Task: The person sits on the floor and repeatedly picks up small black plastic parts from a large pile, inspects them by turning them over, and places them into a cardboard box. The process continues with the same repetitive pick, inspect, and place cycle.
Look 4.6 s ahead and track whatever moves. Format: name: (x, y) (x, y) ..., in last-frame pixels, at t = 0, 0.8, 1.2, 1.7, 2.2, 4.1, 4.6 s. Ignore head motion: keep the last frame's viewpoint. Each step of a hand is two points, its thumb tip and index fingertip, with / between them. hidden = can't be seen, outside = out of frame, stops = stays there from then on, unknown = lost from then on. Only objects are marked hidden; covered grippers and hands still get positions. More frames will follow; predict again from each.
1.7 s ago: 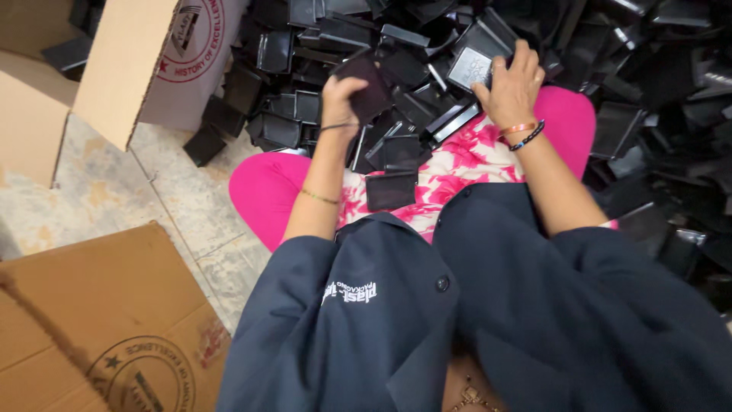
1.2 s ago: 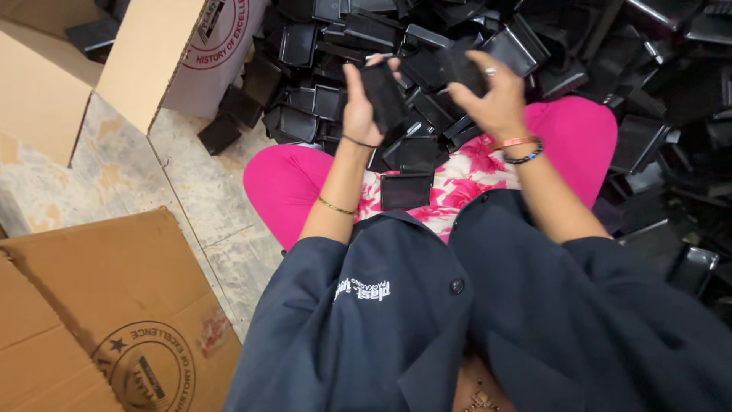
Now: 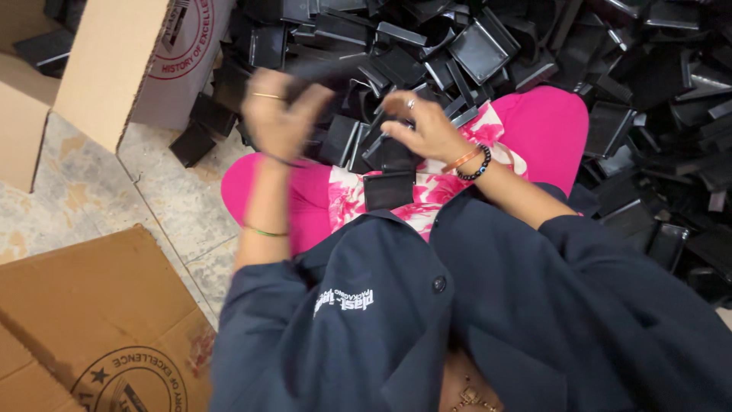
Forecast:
black plastic case half: hidden hidden (403, 71) (358, 103) (365, 102) hidden hidden
black ribbed plastic case half: hidden (520, 70) (497, 55) (364, 85) (375, 98) hidden hidden
left hand: (318, 91)/(294, 86) (486, 45)/(502, 23) (408, 75)/(397, 35) (335, 73)/(360, 60) (346, 77)/(368, 75) (499, 73)/(480, 50) (475, 49)/(461, 26)
right hand: (392, 121)/(393, 94) (508, 83)/(542, 43) (484, 84)/(512, 60) (371, 108)/(377, 80) (374, 128)/(382, 92) outside (511, 100)/(523, 88)

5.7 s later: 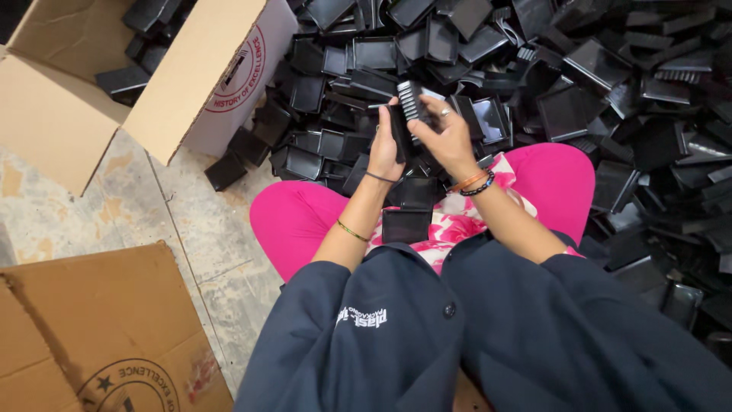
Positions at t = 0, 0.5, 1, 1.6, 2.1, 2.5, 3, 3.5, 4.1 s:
black plastic case half: (398, 132) (394, 142) (266, 69) hidden hidden hidden hidden hidden hidden
black ribbed plastic case half: (415, 109) (402, 140) (276, 63) hidden hidden hidden hidden hidden hidden
black plastic case half: hidden hidden hidden hidden (391, 133) (396, 148) (399, 143) (393, 140) (284, 66)
black ribbed plastic case half: hidden hidden hidden (495, 78) (500, 116) (496, 113) (419, 131) (401, 140) (289, 60)
left hand: (379, 107)/(401, 93) (375, 116)/(397, 117) (275, 78)/(237, 74) (472, 121)/(486, 110) (386, 131)/(398, 100) (371, 111)/(398, 105) (376, 109)/(408, 104) (372, 111)/(402, 112) (292, 76)/(243, 66)
right hand: (411, 127)/(418, 100) (401, 161)/(412, 125) (443, 103)/(445, 89) (494, 81)/(503, 69) (491, 128)/(516, 90) (490, 126)/(517, 93) (416, 149)/(427, 121) (403, 165)/(412, 130) (441, 137)/(450, 115)

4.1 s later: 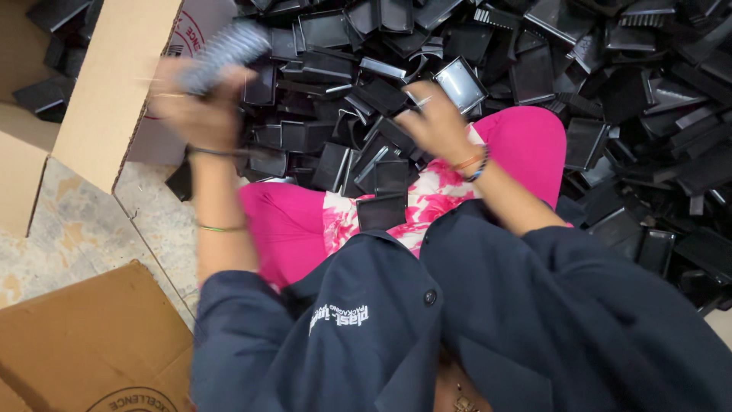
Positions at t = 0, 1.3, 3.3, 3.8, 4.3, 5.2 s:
black plastic case half: hidden (526, 64) (195, 57) hidden hidden hidden
black ribbed plastic case half: hidden (526, 110) (199, 47) hidden hidden hidden
black plastic case half: hidden hidden hidden hidden (431, 52) (359, 128)
black ribbed plastic case half: hidden hidden hidden hidden (471, 87) (380, 127)
left hand: (233, 71)/(174, 68) (516, 87)/(536, 37) (203, 61)/(170, 67) (328, 123)/(311, 107) (440, 54)/(435, 35) (351, 105)/(354, 102)
right hand: (407, 115)/(413, 91) (526, 136)/(543, 114) (374, 132)/(377, 110) (395, 94)/(399, 80) (465, 116)/(484, 76) (378, 143)/(384, 103)

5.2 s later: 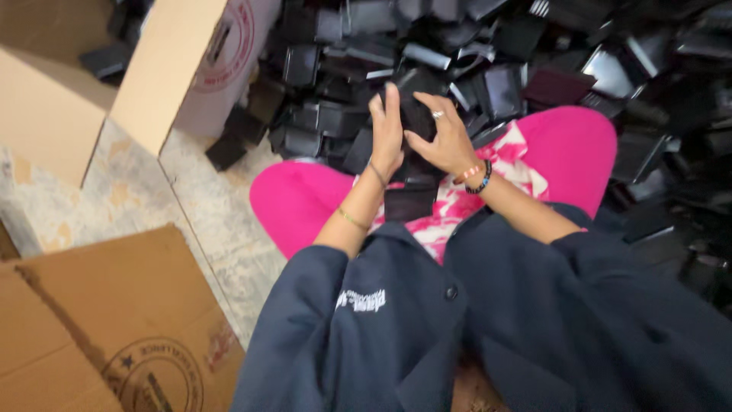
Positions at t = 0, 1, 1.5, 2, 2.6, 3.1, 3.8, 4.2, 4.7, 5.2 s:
black plastic case half: (395, 114) (396, 123) (303, 63) hidden hidden hidden hidden hidden hidden hidden
black ribbed plastic case half: (416, 114) (405, 121) (312, 56) hidden hidden hidden hidden hidden hidden hidden
black plastic case half: hidden hidden hidden hidden hidden (517, 28) (379, 84) (376, 107) (384, 103) (347, 105)
black ribbed plastic case half: hidden hidden hidden (516, 34) (522, 77) (541, 84) (427, 92) (395, 109) (392, 102) (352, 98)
left hand: (389, 90)/(392, 87) (377, 94)/(398, 93) (308, 69)/(271, 65) (418, 35)/(411, 12) (539, 30)/(536, 4) (525, 44)/(529, 27) (393, 95)/(375, 63) (349, 94)/(375, 77) (384, 94)/(379, 71) (352, 107)/(329, 94)
right hand: (412, 131)/(424, 89) (404, 153)/(412, 111) (440, 101)/(447, 85) (525, 35)/(535, 31) (513, 101)/(538, 68) (529, 114)/(554, 84) (439, 105)/(442, 80) (396, 131)/(408, 103) (390, 133)/(398, 101) (381, 135)/(383, 106)

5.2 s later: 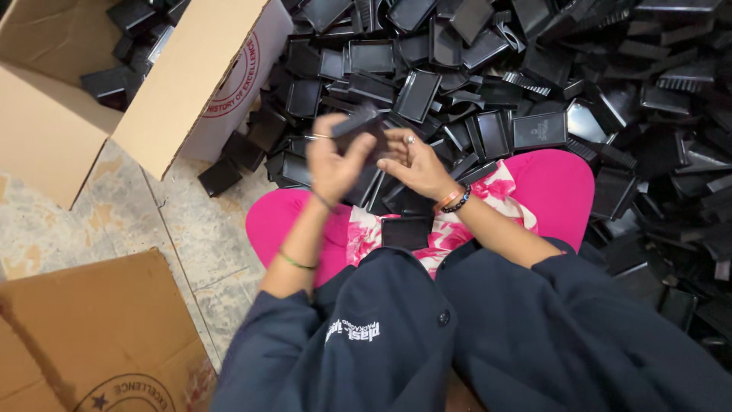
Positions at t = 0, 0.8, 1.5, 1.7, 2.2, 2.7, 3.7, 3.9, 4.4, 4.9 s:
black plastic case half: hidden hidden hidden hidden (411, 89) (401, 80) (392, 122) (305, 85) hidden hidden
black ribbed plastic case half: hidden hidden hidden (528, 106) (422, 95) (412, 88) (397, 119) (309, 79) hidden hidden
black ribbed plastic case half: hidden hidden hidden hidden hidden hidden hidden hidden (509, 78) (506, 143)
left hand: (361, 135)/(340, 121) (452, 138)/(450, 124) (533, 57)/(520, 59) (479, 58)/(464, 63) (387, 73)/(415, 65) (370, 62)/(402, 63) (404, 125)/(389, 103) (321, 97)/(290, 83) (362, 52)/(355, 32) (484, 74)/(468, 58)
right hand: (386, 164)/(389, 136) (478, 39)/(473, 29) (489, 155)/(497, 129) (509, 125)/(532, 94) (407, 121)/(426, 89) (400, 102)/(420, 71) (402, 141)/(406, 126) (406, 145)/(413, 124) (523, 65)/(522, 63) (502, 167)/(513, 132)

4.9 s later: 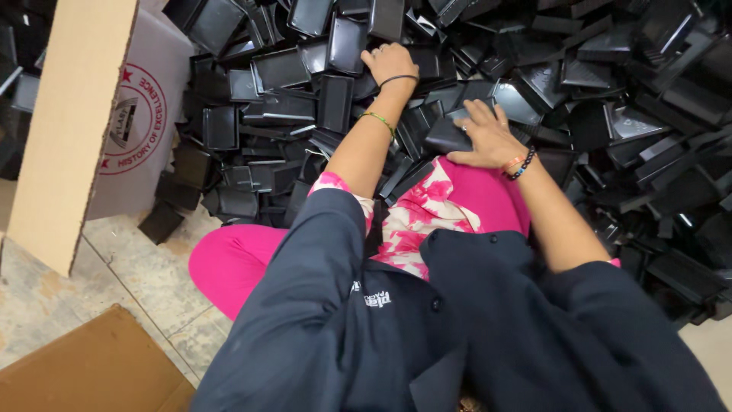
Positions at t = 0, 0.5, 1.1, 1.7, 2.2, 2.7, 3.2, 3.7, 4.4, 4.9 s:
black plastic case half: hidden (356, 129) (324, 166) (320, 167) outside hidden hidden hidden hidden hidden
black ribbed plastic case half: (451, 134) (402, 122) (335, 165) (329, 162) outside hidden hidden hidden hidden hidden
black plastic case half: hidden hidden hidden hidden hidden hidden hidden (397, 36) (328, 98) (288, 156)
black ribbed plastic case half: hidden hidden hidden hidden hidden (430, 76) (470, 107) (457, 119) (344, 125) (312, 164)
left hand: (416, 60)/(395, 46) (344, 116)/(340, 118) (281, 141)/(320, 124) (293, 149)/(314, 146) outside (368, 81)/(362, 68) (404, 19)/outside (413, 33)/(412, 28) (323, 125)/(339, 108) (262, 148)/(307, 131)
right hand: (451, 159)/(455, 121) (395, 145)/(406, 111) (329, 181)/(335, 148) (339, 198)/(346, 170) (410, 119)/(411, 116) (422, 93)/(427, 81) (460, 125)/(472, 108) (441, 140)/(458, 109) (365, 133)/(369, 106) (324, 188)/(326, 153)

